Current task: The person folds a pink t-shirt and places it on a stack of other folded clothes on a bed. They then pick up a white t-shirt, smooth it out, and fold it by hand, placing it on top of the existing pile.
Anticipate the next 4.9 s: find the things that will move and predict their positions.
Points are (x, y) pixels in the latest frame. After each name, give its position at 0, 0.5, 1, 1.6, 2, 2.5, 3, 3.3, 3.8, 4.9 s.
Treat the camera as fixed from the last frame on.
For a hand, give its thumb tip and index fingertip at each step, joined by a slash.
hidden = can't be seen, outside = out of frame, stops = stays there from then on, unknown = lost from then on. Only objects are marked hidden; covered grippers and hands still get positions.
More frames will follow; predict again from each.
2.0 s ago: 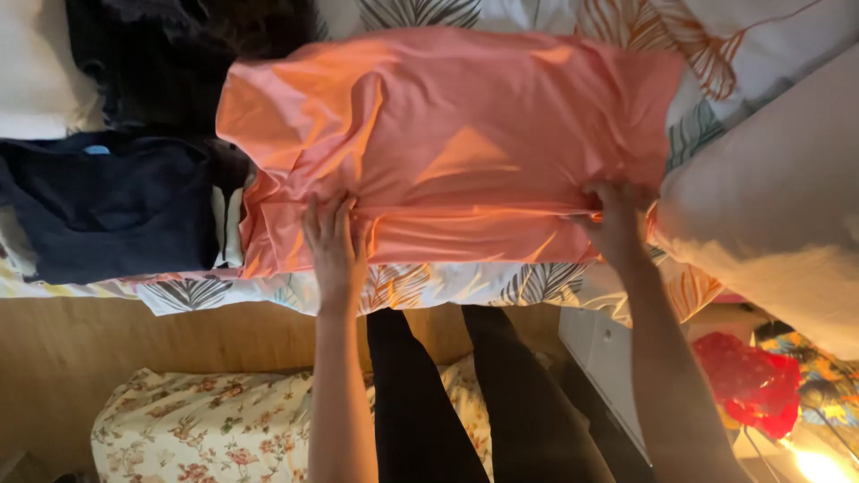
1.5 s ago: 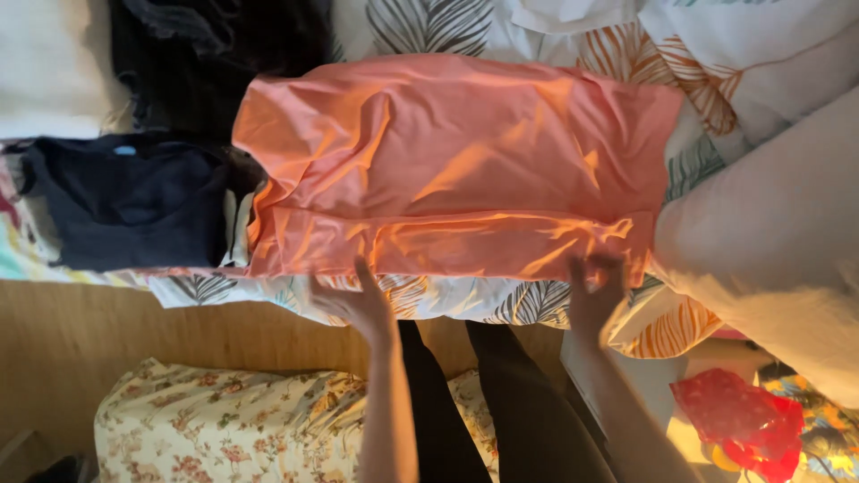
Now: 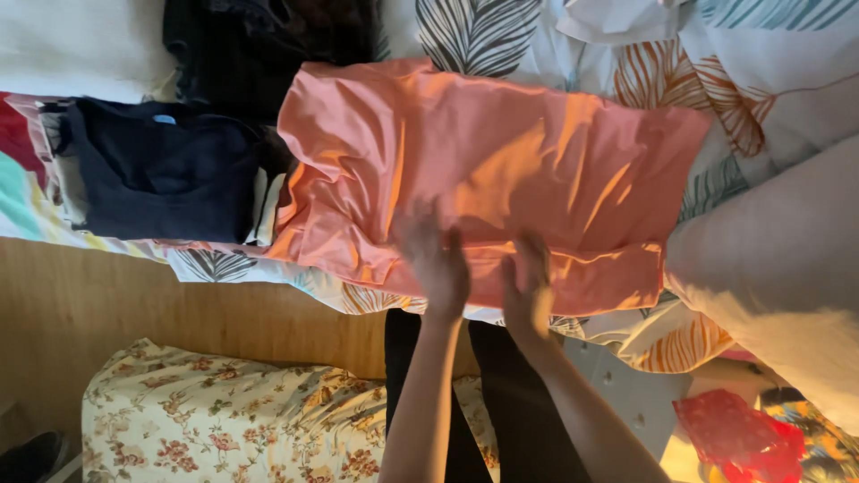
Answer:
pink t-shirt: (483, 185) (482, 187) (489, 181) (490, 178) (487, 190) (471, 220) (460, 216) (464, 218) (462, 215) (450, 219)
left hand: (454, 227)/(431, 199) (461, 172)/(434, 136) (459, 155)/(438, 125) (466, 85)/(462, 82) (421, 120)/(437, 100) (412, 203)/(413, 183) (373, 162)/(367, 155) (320, 122)/(301, 90) (248, 158)/(287, 168) (262, 148)/(273, 166)
right hand: (508, 258)/(514, 232) (524, 193)/(536, 157) (619, 151)/(647, 120) (620, 131)/(647, 83) (651, 178)/(649, 163) (620, 235)/(622, 228) (461, 217)/(463, 197) (382, 184)/(414, 133) (381, 182)/(397, 171) (425, 165)/(422, 141)

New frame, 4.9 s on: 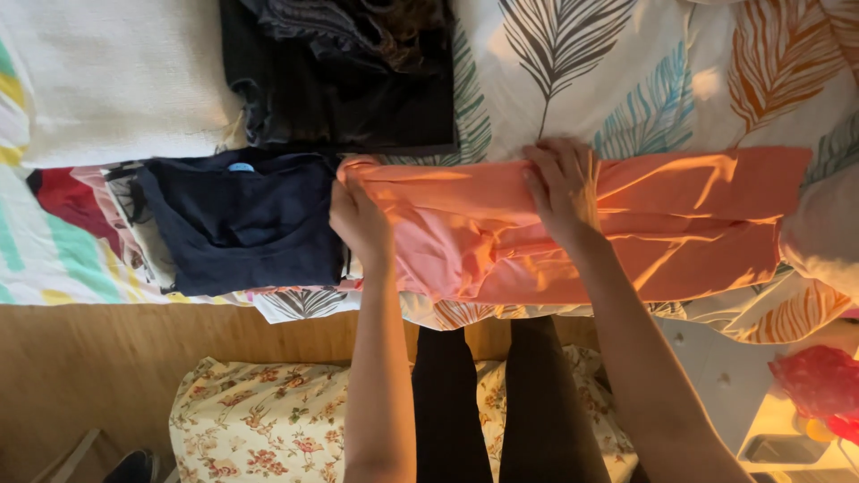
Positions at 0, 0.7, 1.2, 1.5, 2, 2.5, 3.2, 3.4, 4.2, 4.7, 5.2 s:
pink t-shirt: (564, 228) (569, 237) (592, 233) (582, 230) (606, 233) (601, 221) (586, 230) (589, 230) (572, 242) (575, 229) (578, 228)
left hand: (349, 174)/(359, 189) (545, 238)/(537, 207) (532, 204)/(530, 196) (527, 214)/(526, 195) (547, 235)/(542, 203) (547, 154)/(546, 153) (610, 199)/(595, 163) (531, 222)/(529, 201) (401, 249)/(422, 214) (409, 205)/(395, 204) (358, 184)/(353, 151)
right hand: (528, 173)/(528, 148) (644, 231)/(646, 211) (684, 219)/(700, 197) (710, 222)/(707, 200) (747, 235)/(751, 221) (760, 167)/(779, 163) (683, 201)/(712, 166) (651, 211)/(671, 179) (480, 272)/(472, 257) (486, 195)/(503, 163) (486, 184)/(494, 162)

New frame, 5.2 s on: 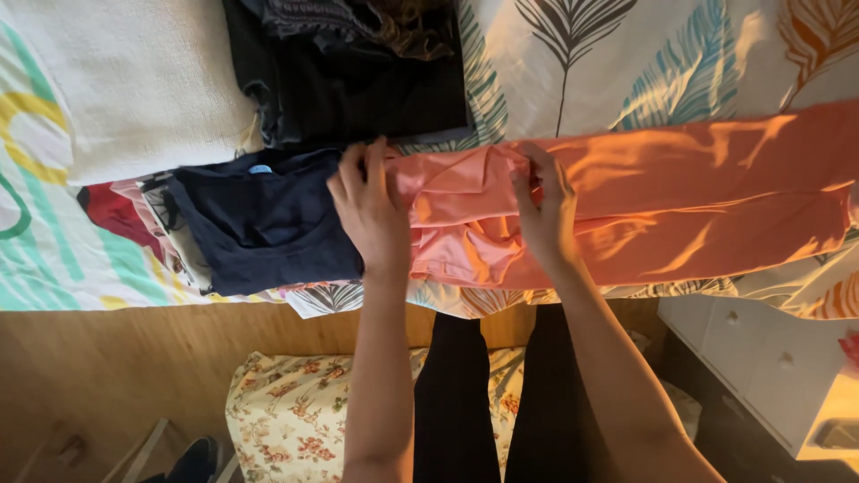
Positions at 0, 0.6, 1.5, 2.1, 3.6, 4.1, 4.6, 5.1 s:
left hand: (389, 177)/(382, 143) (462, 179)/(425, 165) (495, 188)/(471, 154) (800, 254)/(827, 206) (504, 248)/(485, 240) (518, 164)/(484, 149) (501, 148)/(495, 155) (499, 140)/(490, 145)
right hand: (517, 170)/(524, 147) (517, 172)/(521, 144) (600, 202)/(608, 165) (807, 158)/(844, 144) (587, 217)/(588, 192) (687, 148)/(691, 120) (679, 129)/(688, 124) (624, 139)/(623, 127)

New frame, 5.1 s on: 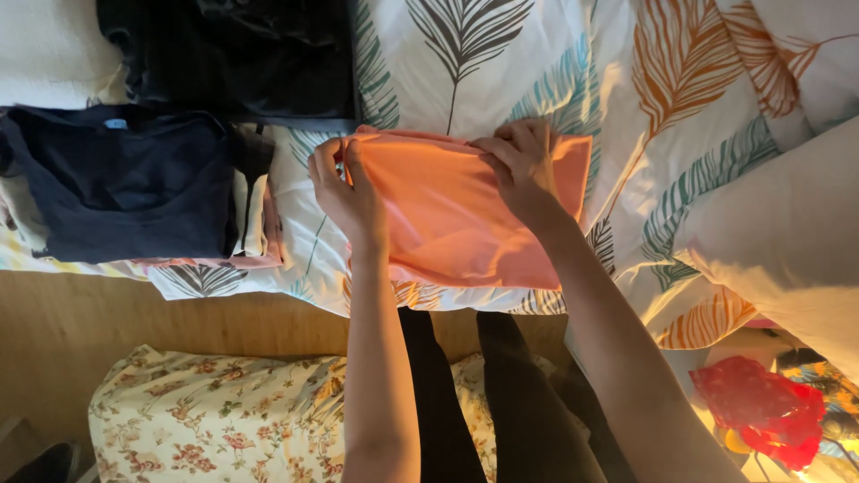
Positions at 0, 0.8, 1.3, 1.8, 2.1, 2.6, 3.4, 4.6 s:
pink t-shirt: (463, 208) (471, 207) (468, 209) (462, 213) (453, 216) (623, 121) (509, 167) (514, 160)
left hand: (352, 141)/(346, 146) (401, 277)/(397, 262) (370, 153)/(357, 152) (569, 190)/(569, 137) (570, 187)/(568, 141) (563, 49)/(541, 3) (467, 267)/(451, 253) (464, 135)/(458, 158)
right hand: (482, 156)/(478, 144) (483, 148)/(478, 146) (467, 151)/(477, 150) (550, 228)/(578, 229) (548, 265)/(557, 268) (764, 195)/(789, 198) (550, 275)/(561, 263) (571, 179)/(571, 177)

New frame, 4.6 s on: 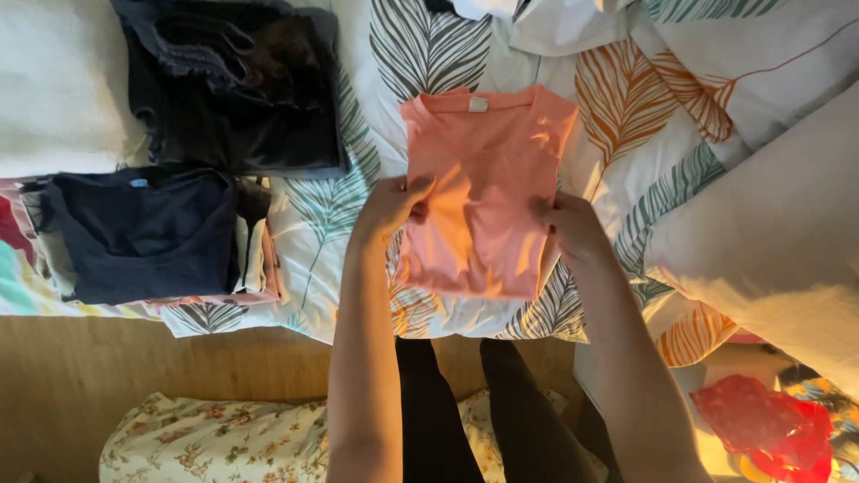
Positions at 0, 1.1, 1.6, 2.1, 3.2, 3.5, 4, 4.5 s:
pink t-shirt: (483, 195) (475, 183) (304, 230) (220, 230) (245, 267) (205, 282) stops
white t-shirt: (570, 27) (570, 27) (570, 27) (570, 27) (570, 27) (570, 27) (570, 27) (622, 62)
left hand: (431, 176)/(428, 196) (426, 191)/(391, 189) (154, 263)/(175, 248) (104, 243)/(52, 218) (180, 264)/(137, 236) (389, 273)/(380, 232) (455, 127)/(432, 85) (514, 27)/outside
right hand: (535, 209)/(535, 208) (511, 200)/(534, 188) (328, 256)/(333, 235) (152, 252)/(169, 208) (278, 306)/(278, 265) (379, 300)/(376, 262) (468, 124)/(477, 80) outside

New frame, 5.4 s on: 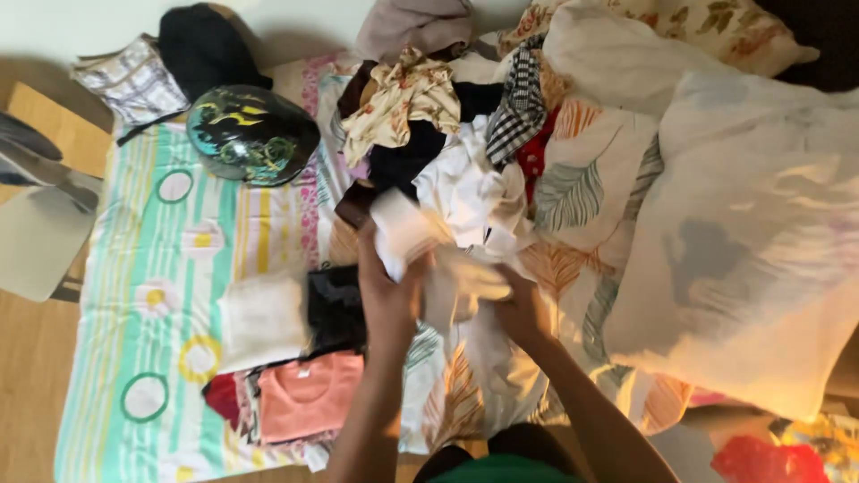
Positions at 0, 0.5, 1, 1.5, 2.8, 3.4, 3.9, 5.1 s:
white t-shirt: (443, 266) (491, 369) (528, 375) (565, 412) (523, 394) (532, 351) (488, 363) (525, 397)
left hand: (430, 262)/(400, 218) (460, 393)/(422, 343) (499, 369)/(488, 360) (549, 340)/(538, 332) (525, 312)/(524, 331) (533, 339)/(525, 311) (462, 315)/(409, 297) (481, 337)/(485, 340)
right hand: (509, 302)/(511, 286) (557, 325)/(524, 297) (579, 323)/(552, 306) (565, 373)/(547, 320) (509, 373)/(536, 335) (543, 277)/(541, 265) (533, 327)/(525, 316) (561, 357)/(551, 340)

